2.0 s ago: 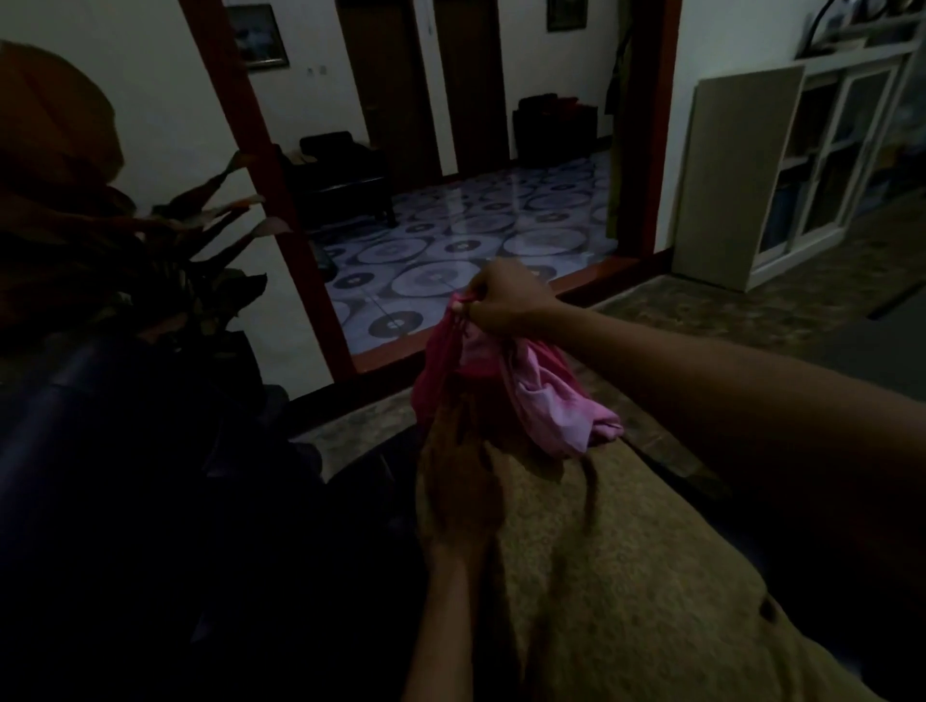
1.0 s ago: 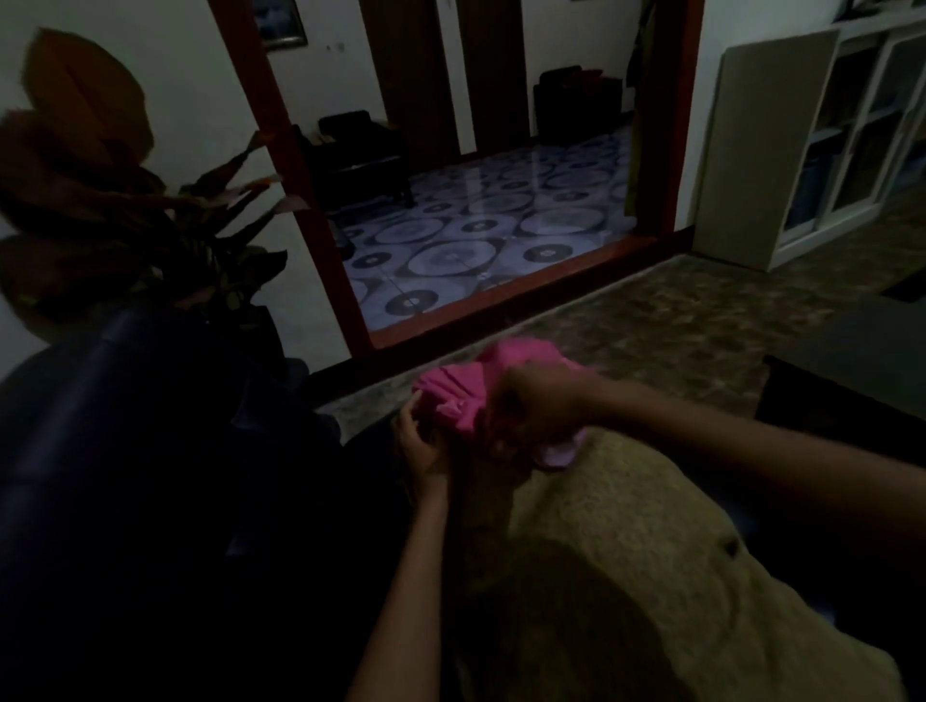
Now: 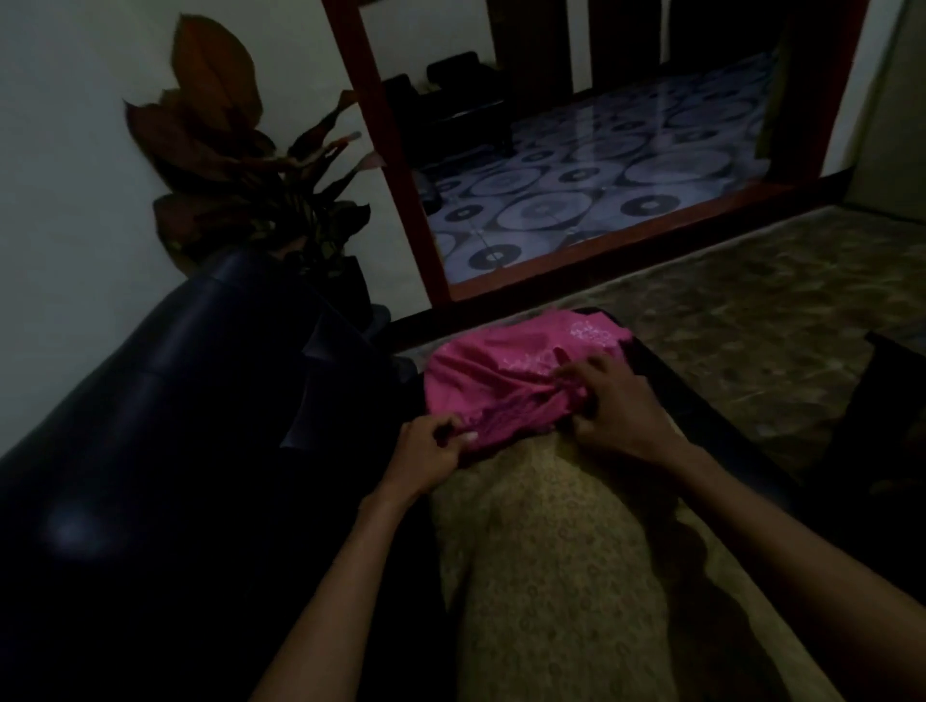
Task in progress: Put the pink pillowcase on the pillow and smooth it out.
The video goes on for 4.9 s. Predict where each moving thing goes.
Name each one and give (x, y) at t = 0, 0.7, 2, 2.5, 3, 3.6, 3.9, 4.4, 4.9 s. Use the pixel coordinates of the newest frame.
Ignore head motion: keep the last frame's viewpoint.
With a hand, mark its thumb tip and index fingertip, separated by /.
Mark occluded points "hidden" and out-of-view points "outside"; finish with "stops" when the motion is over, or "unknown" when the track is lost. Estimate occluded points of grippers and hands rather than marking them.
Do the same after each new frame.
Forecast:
pink pillowcase: (514, 373) (548, 388) (534, 369) (677, 116) (512, 272) (481, 315) (531, 325) (557, 319) (554, 322)
yellow patterned pillow: (579, 557) (579, 557) (604, 526) (674, 386) (600, 452) (525, 482) (616, 494) (613, 473) (606, 464)
left hand: (473, 438)/(466, 443) (454, 492)/(448, 492) (628, 393)/(616, 367) (596, 193)/(589, 222) (481, 351)/(480, 355) (447, 386)/(430, 397) (494, 438)/(506, 462) (516, 343)/(512, 333) (504, 285)/(499, 299)
right hand: (568, 416)/(557, 374) (658, 415)/(670, 414) (637, 423)/(645, 408) (605, 272)/(606, 219) (469, 360)/(483, 331) (540, 403)/(610, 400) (613, 407)/(649, 365) (530, 397)/(546, 354) (540, 392)/(553, 368)

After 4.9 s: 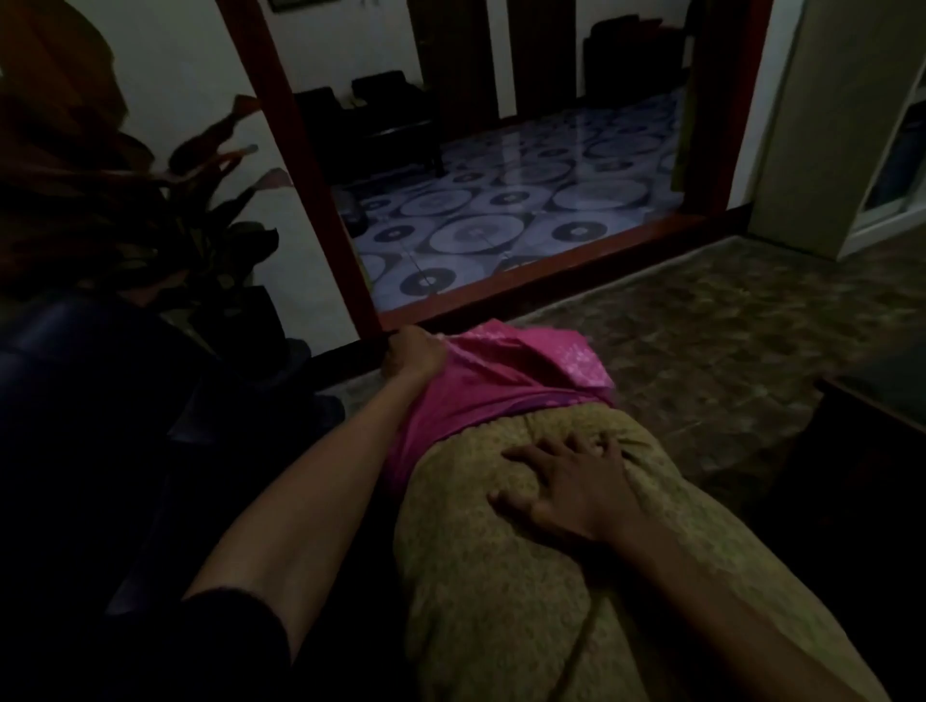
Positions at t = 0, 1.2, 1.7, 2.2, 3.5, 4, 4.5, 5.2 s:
pink pillowcase: (499, 376) (523, 391) (491, 423) (517, 410) (488, 414) (493, 427) (479, 420) (492, 402)
yellow patterned pillow: (572, 564) (579, 591) (590, 627) (607, 642) (619, 631) (635, 620) (619, 617) (606, 594)
left hand: (439, 334)/(434, 350) (435, 451)/(440, 422) (419, 548)/(413, 530) (401, 542)/(409, 526) (420, 506)/(423, 486) (472, 525)/(484, 506) (567, 422)/(568, 425) (625, 396)/(624, 395)
right hand: (490, 488)/(502, 445) (507, 496)/(522, 438) (515, 486)/(532, 441) (597, 453)/(582, 439) (486, 558)/(506, 459) (492, 551)/(509, 460) (554, 509)/(575, 435) (569, 525)/(603, 438)

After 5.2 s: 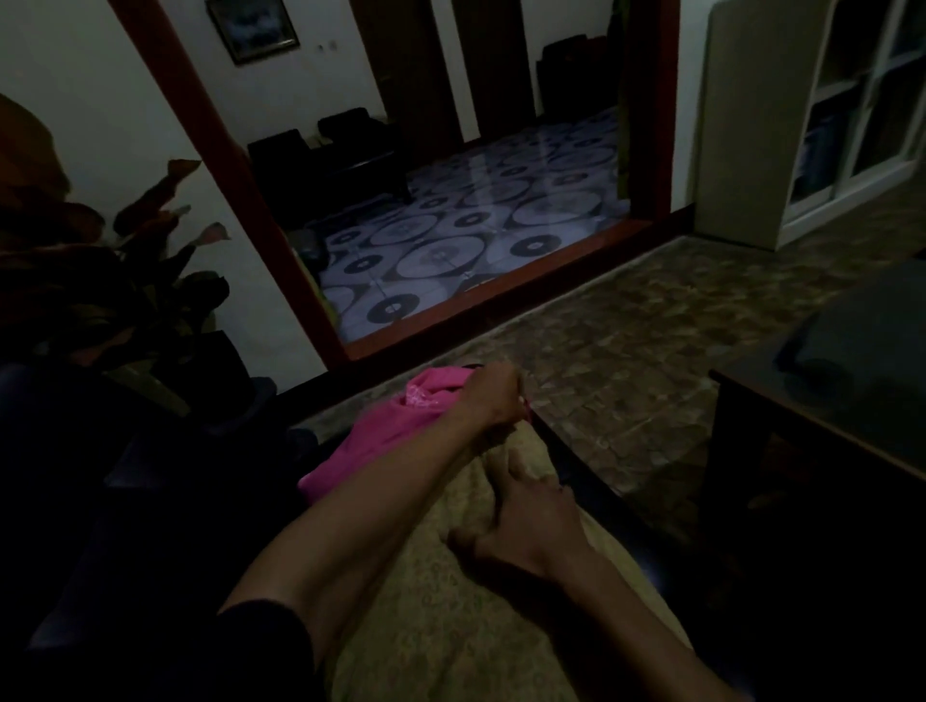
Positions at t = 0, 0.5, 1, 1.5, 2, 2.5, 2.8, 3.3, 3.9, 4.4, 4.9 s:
pink pillowcase: (398, 423) (419, 418) (443, 407) (447, 423) (451, 422) (410, 446) (405, 447) (384, 459) (358, 476) (354, 481) (394, 453)
yellow patterned pillow: (485, 586) (479, 594) (457, 605) (461, 627) (463, 628) (457, 645) (470, 673) (483, 658) (480, 659) (491, 651) (491, 641)
left hand: (518, 405)/(518, 404) (537, 440)/(541, 421) (550, 425)/(549, 420) (552, 470)/(557, 471) (409, 469)/(412, 461) (377, 508)/(392, 488) (324, 519)/(337, 503) (327, 581)/(332, 553) (342, 593)/(311, 590) (388, 597)/(367, 599) (478, 497)/(445, 440)
right hand: (447, 527)/(491, 445) (470, 516)/(522, 444) (455, 530)/(465, 462) (471, 535)/(508, 484) (471, 530)/(507, 467) (393, 551)/(446, 479) (368, 573)/(419, 488) (368, 562)/(413, 485) (362, 549)/(394, 498) (375, 561)/(390, 548) (500, 462)/(501, 452)

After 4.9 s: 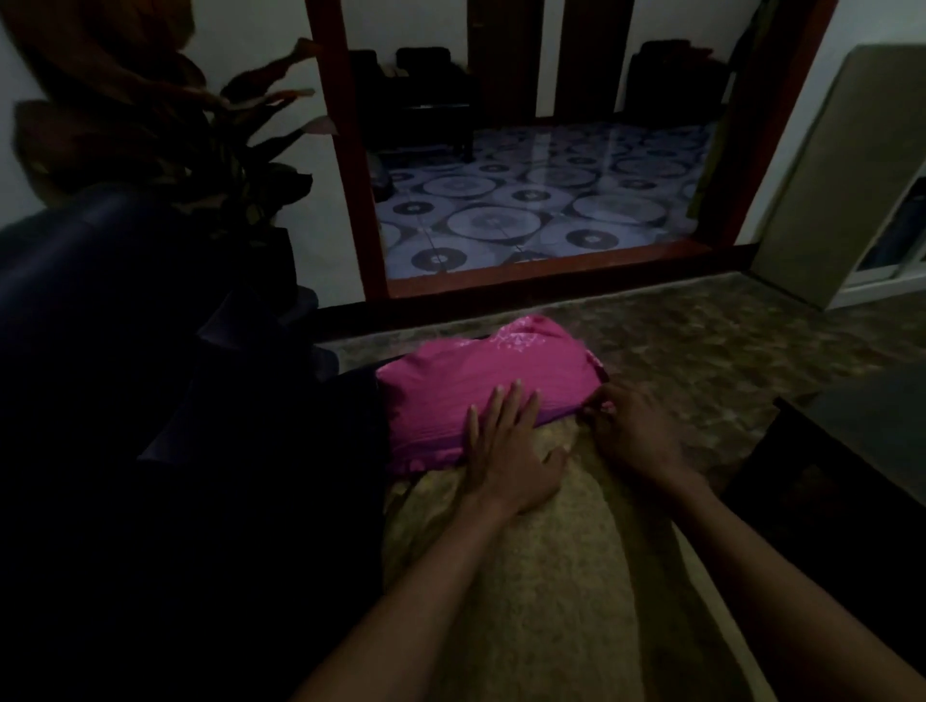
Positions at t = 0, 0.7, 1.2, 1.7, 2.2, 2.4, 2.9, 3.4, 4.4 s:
pink pillowcase: (485, 384) (530, 393) (600, 282) (614, 292) (601, 325) (608, 316) (562, 306) (563, 298) (538, 292)
yellow patterned pillow: (550, 572) (572, 568) (614, 488) (598, 515) (585, 556) (597, 569) (576, 498) (580, 477) (496, 489)
left hand: (564, 444)/(538, 385) (562, 433)/(539, 442) (557, 333)/(577, 321) (566, 357)/(554, 333) (559, 385)/(549, 367) (568, 353)/(570, 284) (573, 223)/(568, 218) (597, 181)/(573, 178) (505, 239)/(505, 244)
right hand: (585, 419)/(586, 411) (594, 444)/(599, 439) (600, 320)/(607, 320) (564, 357)/(583, 343) (568, 388)/(607, 413) (580, 339)/(600, 387) (568, 337)/(591, 380) (560, 349)/(601, 396) (561, 357)/(556, 326)

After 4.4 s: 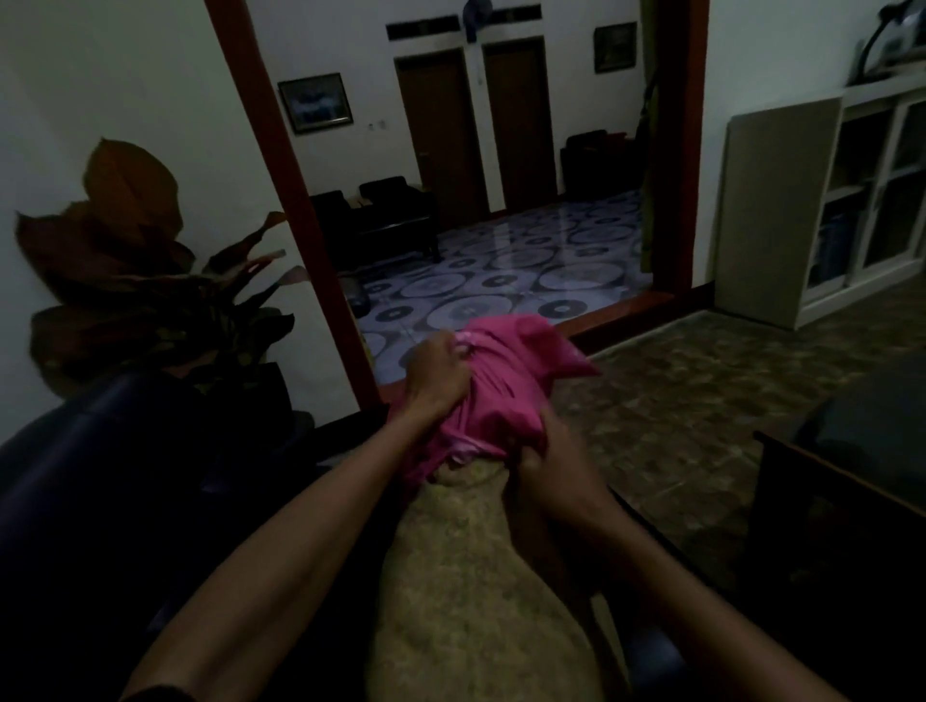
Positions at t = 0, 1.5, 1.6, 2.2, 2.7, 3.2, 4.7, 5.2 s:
pink pillowcase: (495, 391) (438, 527) (430, 525) (461, 554) (477, 582) stops
yellow patterned pillow: (477, 593) outside stops
left hand: (458, 350)/(461, 353) (366, 500)/(346, 512) (376, 490)/(363, 507) (410, 524)/(386, 530) (387, 487)/(400, 513) (377, 474)/(378, 506) (422, 527)/(397, 519) (426, 534)/(411, 544)
right hand: (524, 448)/(514, 420) (506, 615)/(506, 596) (497, 604)/(517, 591) (373, 501)/(406, 464) (462, 538)/(444, 502) (414, 529)/(425, 482) (424, 530)/(446, 494) (433, 516)/(462, 503)

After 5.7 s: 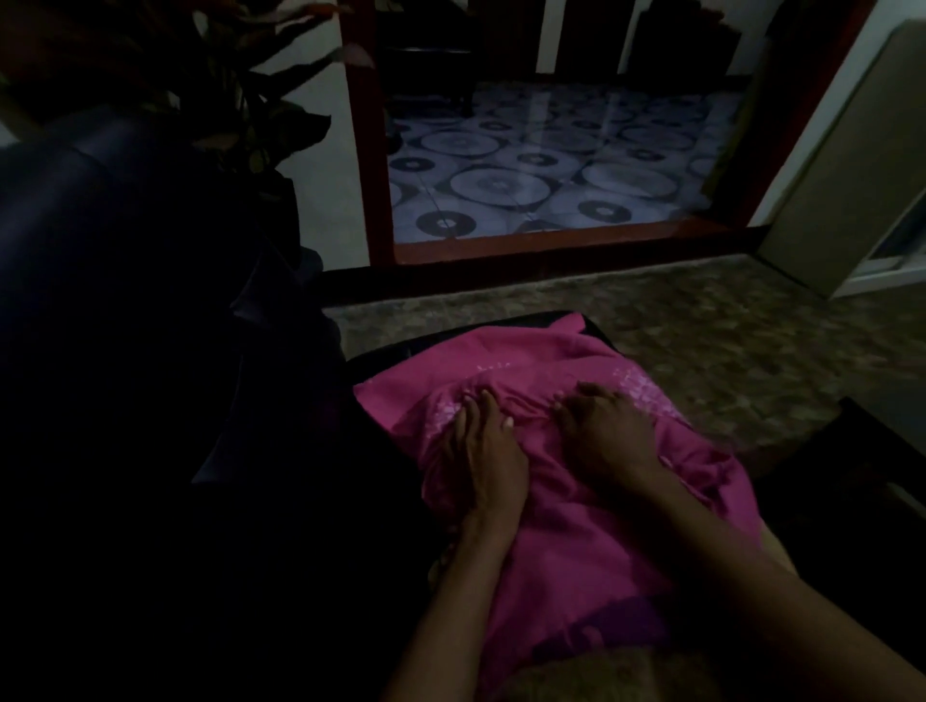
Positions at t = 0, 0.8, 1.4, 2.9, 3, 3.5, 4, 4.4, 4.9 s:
pink pillowcase: (557, 485) (606, 469) (623, 510) (588, 487) (588, 482) (606, 507) (601, 509) (604, 512) (596, 525)
left hand: (506, 419)/(489, 402) (653, 537)/(635, 545) (690, 479)/(674, 447) (562, 421)/(552, 403) (558, 411)/(547, 425) (566, 424)/(552, 406) (571, 423)/(571, 429) (511, 431)/(511, 433) (498, 449)/(484, 437)
right hand: (557, 405)/(561, 403) (716, 476)/(719, 483) (714, 547)/(716, 539) (623, 439)/(626, 433) (634, 435)/(632, 432) (673, 490)/(688, 507) (639, 432)/(628, 430) (626, 440)/(641, 416) (547, 479)/(566, 487)

